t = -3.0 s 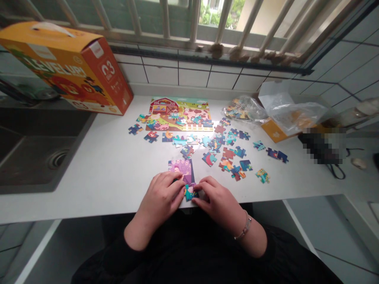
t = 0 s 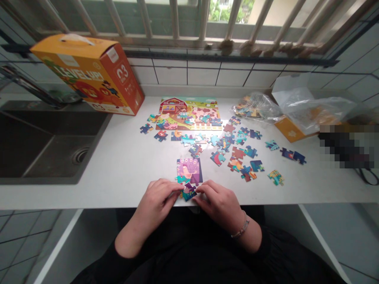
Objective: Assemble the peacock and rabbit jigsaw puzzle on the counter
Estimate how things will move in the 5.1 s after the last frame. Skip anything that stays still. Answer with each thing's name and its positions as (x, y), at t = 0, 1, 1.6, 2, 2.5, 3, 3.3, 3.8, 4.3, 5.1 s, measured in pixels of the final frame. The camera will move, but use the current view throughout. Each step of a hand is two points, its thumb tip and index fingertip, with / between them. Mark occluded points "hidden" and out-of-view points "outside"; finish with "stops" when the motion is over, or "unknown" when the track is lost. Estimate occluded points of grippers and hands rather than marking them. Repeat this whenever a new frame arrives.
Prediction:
teal and purple puzzle piece: (189, 192) (259, 161) (281, 162) (278, 162) stops
dark blue patterned puzzle piece: (195, 150) (195, 150) (195, 150) (195, 150) (193, 147) (209, 145) (263, 146) (271, 145) stops
left hand: (178, 193)/(185, 190) (186, 187)/(192, 179) (195, 188)/(200, 173) (193, 186)/(199, 173) (191, 186)/(199, 175) (188, 184)/(198, 177) (190, 179)/(198, 173) (191, 178)/(196, 171) (191, 178)/(195, 172) (186, 171)/(188, 167)
right hand: (195, 197)/(197, 193) (252, 167)/(258, 159) (274, 161)/(278, 160) (201, 155)/(207, 153) (192, 154)/(199, 148) (211, 147)/(215, 143) (261, 147)/(265, 148) (206, 149)/(205, 144) (192, 144)/(189, 140) (194, 146)/(188, 137)

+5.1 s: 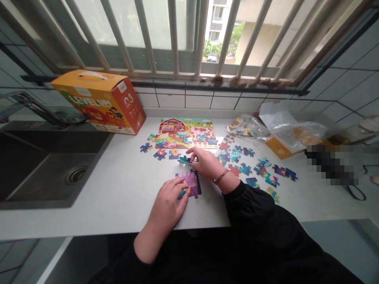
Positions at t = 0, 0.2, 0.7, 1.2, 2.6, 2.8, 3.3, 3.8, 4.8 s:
turquoise puzzle piece: (185, 160) (185, 160) (225, 154) (222, 160) (222, 166) stops
purple and green puzzle piece: hidden hidden (162, 142) (170, 154) (199, 204) (198, 204) (198, 201) (198, 200) (199, 203)
left hand: (185, 191)/(188, 187) (170, 162)/(170, 158) (165, 146)/(161, 142) (180, 157)/(175, 151) (187, 195)/(191, 188) (187, 195)/(192, 188) (187, 195)/(192, 187) (189, 195)/(192, 187) (193, 195)/(194, 186)
right hand: (193, 164)/(187, 155) (191, 163)/(188, 160) (227, 158)/(228, 159) (225, 160)/(225, 162) (206, 215)/(200, 217) (205, 215)/(196, 216) (205, 214)/(196, 215) (202, 213)/(198, 215) (226, 175)/(223, 167)

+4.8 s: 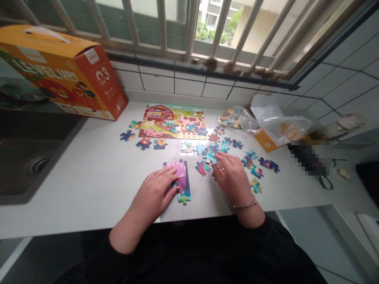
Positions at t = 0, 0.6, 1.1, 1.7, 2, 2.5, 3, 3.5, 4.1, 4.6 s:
turquoise puzzle piece: (211, 157) (177, 183) (166, 192) (173, 188) stops
left hand: (177, 188)/(179, 178) (157, 184)/(163, 180) (164, 197)/(168, 192) (170, 204)/(173, 193) (172, 202)/(175, 190) (170, 191)/(172, 178) stops
right hand: (212, 167)/(210, 160) (184, 191)/(184, 183) (170, 208)/(172, 191) (189, 191)/(189, 189) (233, 178)/(233, 180) (262, 169)/(258, 164) (261, 173)/(256, 170) (263, 184)/(266, 181) (254, 189)/(257, 183) (250, 180)/(249, 181)

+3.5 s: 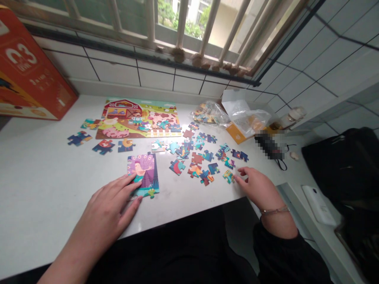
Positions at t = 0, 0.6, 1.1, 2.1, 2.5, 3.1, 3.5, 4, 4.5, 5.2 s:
yellow and green leafy puzzle piece: (229, 177) (228, 176) (225, 176) (153, 203) (151, 207) (151, 206) (152, 206) stops
left hand: (139, 200)/(141, 184) (139, 200)/(141, 184) (139, 200)/(142, 186) (142, 213)/(149, 195) (144, 217)/(150, 199) (145, 216)/(150, 199) (145, 215)/(150, 199) stops
right hand: (236, 176)/(238, 172) (228, 181)/(230, 175) (223, 174)/(223, 175) (159, 217)/(158, 199) (158, 216)/(155, 200) (156, 214)/(155, 198) (155, 214)/(156, 201) (170, 196)/(168, 189) (185, 179)/(183, 174) (188, 157)/(187, 149)

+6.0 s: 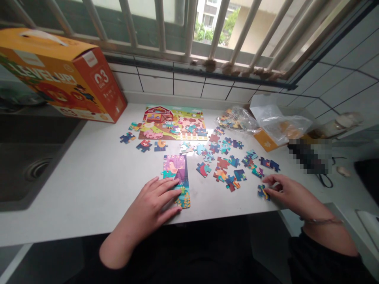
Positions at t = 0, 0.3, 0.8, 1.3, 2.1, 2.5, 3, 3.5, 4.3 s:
right hand: (265, 188)/(264, 185) (259, 184)/(256, 180) (211, 183)/(213, 187) (208, 198)/(217, 207) (207, 204)/(218, 212) (240, 169)/(247, 161) (235, 171)/(240, 159) (247, 167)/(245, 159) (197, 157)/(192, 153)

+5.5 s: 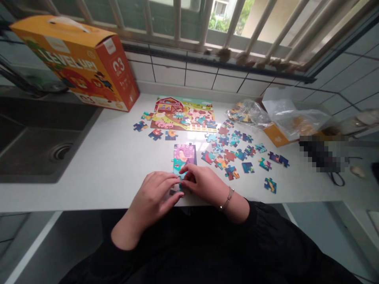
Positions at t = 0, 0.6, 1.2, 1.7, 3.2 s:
purple puzzle section with bird: (185, 155) (185, 155) (185, 155) (193, 152) (195, 150)
turquoise puzzle piece: (182, 174) (182, 174) (182, 174) (189, 171) (193, 170)
purple and green puzzle piece: (191, 173) (191, 173) (191, 173) (199, 169) (203, 167)
pale teal and white puzzle piece: (179, 182) (180, 188) (181, 187) (189, 184) (193, 181)
left hand: (179, 192)/(180, 183) (181, 192)/(181, 186) (182, 193)/(183, 185) (190, 191)/(193, 181) (185, 184)/(190, 176)
right hand: (183, 184)/(179, 177) (190, 192)/(187, 189) (188, 195)/(184, 188) (198, 188)/(192, 182) (222, 170)/(225, 163)

